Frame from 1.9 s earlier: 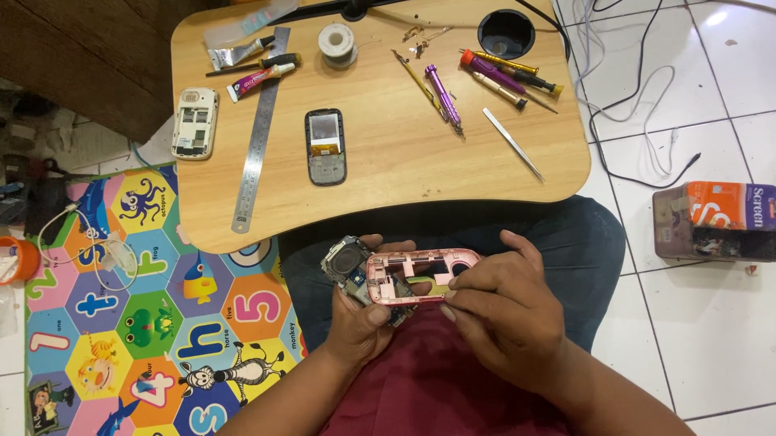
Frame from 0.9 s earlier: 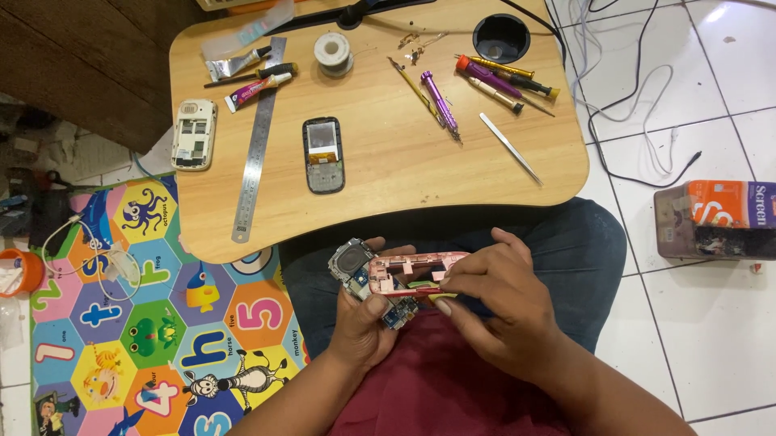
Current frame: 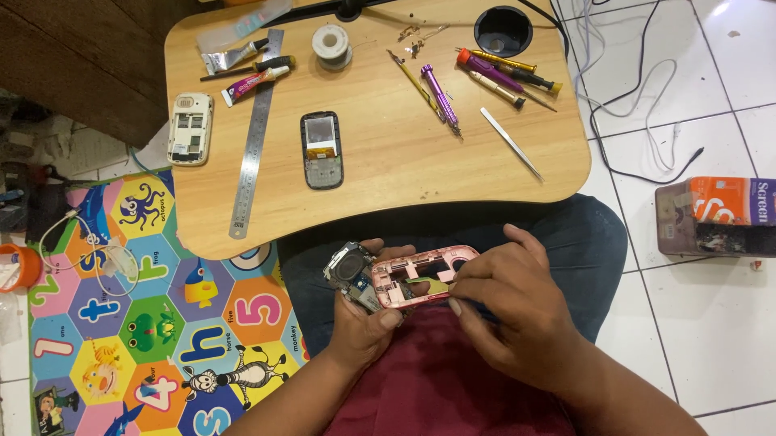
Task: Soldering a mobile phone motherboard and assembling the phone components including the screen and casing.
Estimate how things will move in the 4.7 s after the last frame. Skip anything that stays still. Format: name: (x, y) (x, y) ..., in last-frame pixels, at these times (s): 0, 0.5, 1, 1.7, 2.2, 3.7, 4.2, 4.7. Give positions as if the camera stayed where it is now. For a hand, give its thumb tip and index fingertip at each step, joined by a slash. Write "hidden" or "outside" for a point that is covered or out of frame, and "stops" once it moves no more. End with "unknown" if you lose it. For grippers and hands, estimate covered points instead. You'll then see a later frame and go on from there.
right hand: (455, 307)/(454, 304) (458, 308)/(457, 304) (461, 309)/(462, 309) (460, 309)/(459, 310) (458, 307)/(457, 307) (449, 313)/(452, 296) (445, 300)/(451, 301) (439, 303)/(431, 298)

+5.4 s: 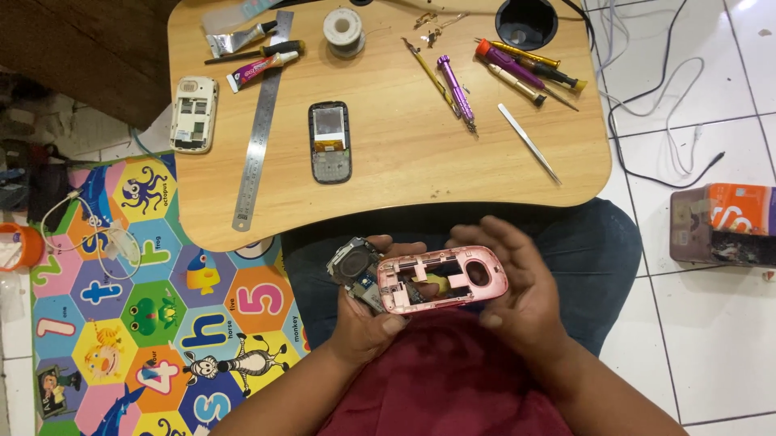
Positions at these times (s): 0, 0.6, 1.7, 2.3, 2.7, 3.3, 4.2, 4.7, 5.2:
pink phone casing frame: (441, 280) (465, 261) (465, 267) (461, 270) (458, 276) (456, 284) stops
blue phone motherboard with yellow keypad membrane: (361, 275) (359, 251) (416, 223) (433, 232) (441, 250) (454, 267) (456, 273) stops
left hand: (401, 321)/(384, 238) (340, 245)/(370, 201) (410, 244)/(433, 230) (418, 240)/(443, 208) (428, 265)/(450, 212) (435, 281)/(467, 233) (439, 283)/(468, 239) (438, 285)/(466, 240) (444, 290)/(472, 252)
right hand: (482, 325)/(487, 218) (495, 285)/(491, 206) (484, 296)/(490, 216) (480, 300)/(490, 218) (474, 311)/(484, 223) (468, 323)/(479, 232) (462, 322)/(474, 234) stops

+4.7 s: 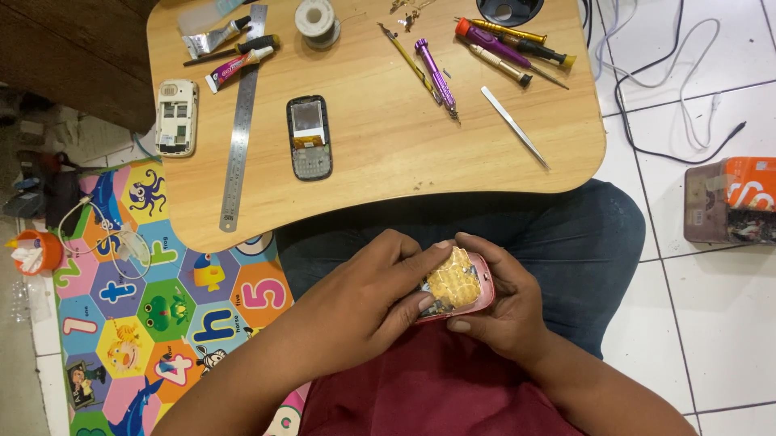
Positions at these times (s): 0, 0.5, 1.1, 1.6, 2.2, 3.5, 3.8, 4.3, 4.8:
pink phone casing frame: (441, 288) (441, 289) (440, 295) (427, 280) (441, 280) (451, 273) (448, 278) (450, 291) (444, 265)
blue phone motherboard with yellow keypad membrane: (436, 285) (438, 288) (437, 295) (423, 273) (440, 274) (448, 279) (447, 285) (450, 300) (444, 273)
left hand: (417, 297)/(446, 247) (422, 303)/(452, 260) (422, 308)/(455, 273) (413, 319)/(446, 247) (415, 314)/(456, 256) (393, 276)/(415, 260) (397, 295)/(410, 280) (418, 312)/(424, 288) (414, 275)/(423, 257)
right hand: (448, 328)/(462, 240) (446, 333)/(460, 244) (442, 344)/(460, 249) (435, 307)/(448, 226) (441, 317)/(460, 231) (481, 271)/(475, 238) (487, 286)/(478, 251) (480, 305)/(466, 275) (475, 260)/(466, 248)

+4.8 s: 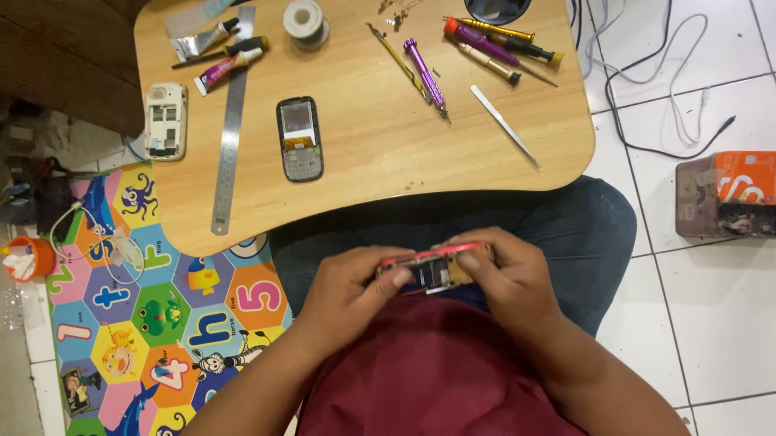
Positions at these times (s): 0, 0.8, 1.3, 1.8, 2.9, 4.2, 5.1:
pink phone casing frame: (434, 265) (440, 240) (422, 236) (368, 233) (365, 243) (364, 238) (389, 221)
blue phone motherboard with yellow keypad membrane: (434, 272) (438, 238) (422, 234) (368, 230) (364, 240) (363, 236) (388, 219)
left hand: (404, 275)/(413, 257) (393, 229)/(413, 222) (371, 233)/(396, 211) (317, 242)/(341, 209) (309, 255)/(335, 219) (308, 246)/(334, 211) (340, 227)/(362, 195)
right hand: (464, 259)/(456, 248) (468, 215)/(454, 201) (496, 214)/(459, 201) (484, 277)/(483, 270) (469, 280)/(463, 256) (443, 230)/(448, 227) (427, 305)/(424, 302)

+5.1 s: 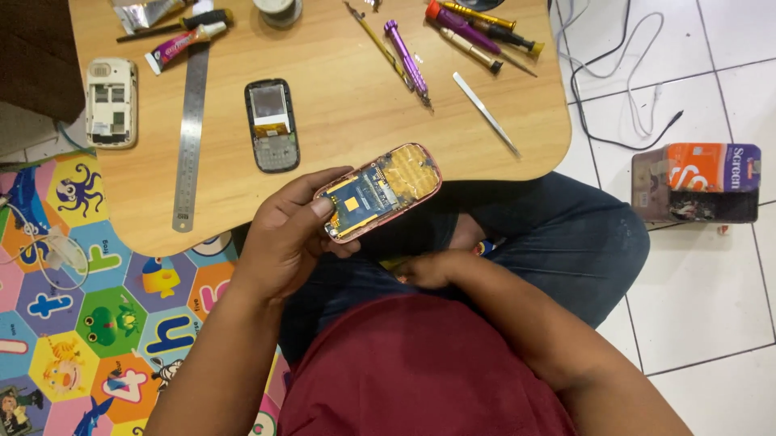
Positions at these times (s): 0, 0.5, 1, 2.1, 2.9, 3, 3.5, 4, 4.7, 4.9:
pink phone casing frame: (378, 195) (422, 210) (433, 205) (413, 222) (411, 223) (412, 221) (418, 221) (420, 225) (414, 249) (411, 260)
blue phone motherboard with yellow keypad membrane: (377, 193) (422, 208) (433, 208) (420, 219) (414, 223) (416, 223) (420, 226) (422, 232) (420, 253) (416, 264)
left hand: (327, 201)/(346, 167) (375, 228)/(387, 178) (378, 224)/(394, 217) (385, 261)/(407, 229) (386, 269)/(400, 229) (385, 264)/(399, 228) (377, 265)/(389, 235) (379, 261)/(388, 238) (392, 292)/(406, 266) (391, 303)/(402, 274)
right hand: (402, 285)/(398, 283) (477, 204)/(458, 161) (466, 190)/(456, 177) (444, 194)/(420, 194) (440, 198)/(421, 196) (444, 200)/(423, 194) (454, 211)/(440, 198) (457, 218)/(445, 205) (405, 295)/(398, 247) (402, 305)/(398, 256)

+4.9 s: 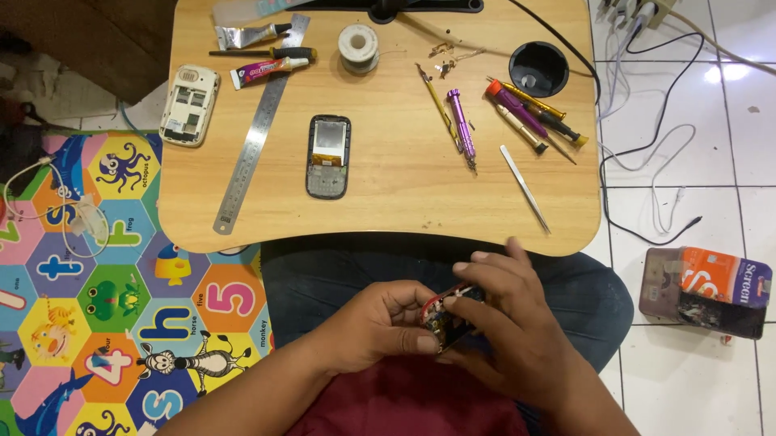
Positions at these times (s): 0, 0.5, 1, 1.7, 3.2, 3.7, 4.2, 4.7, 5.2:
pink phone casing frame: (456, 310) (460, 318) (461, 312) (464, 304) (460, 308) (461, 299) (467, 295) (475, 296) (467, 304)
blue phone motherboard with yellow keypad membrane: (460, 315) (466, 320) (467, 313) (471, 306) (465, 308) (463, 301) (467, 298) (476, 301) (468, 307)
left hand: (431, 347)/(443, 321) (434, 353)/(450, 329) (432, 338)/(453, 312) (428, 332)/(448, 307) (431, 330)/(453, 307) (434, 323)/(454, 307) (429, 319)/(450, 297) (426, 318)/(449, 295) (421, 327)/(438, 276)
right hand: (438, 350)/(448, 305) (446, 359)/(439, 324) (454, 343)/(450, 318) (444, 337)/(436, 307) (447, 349)/(435, 305) (446, 328)/(431, 295) (454, 333)/(448, 294) (561, 293)/(538, 248) (530, 298)/(513, 273)

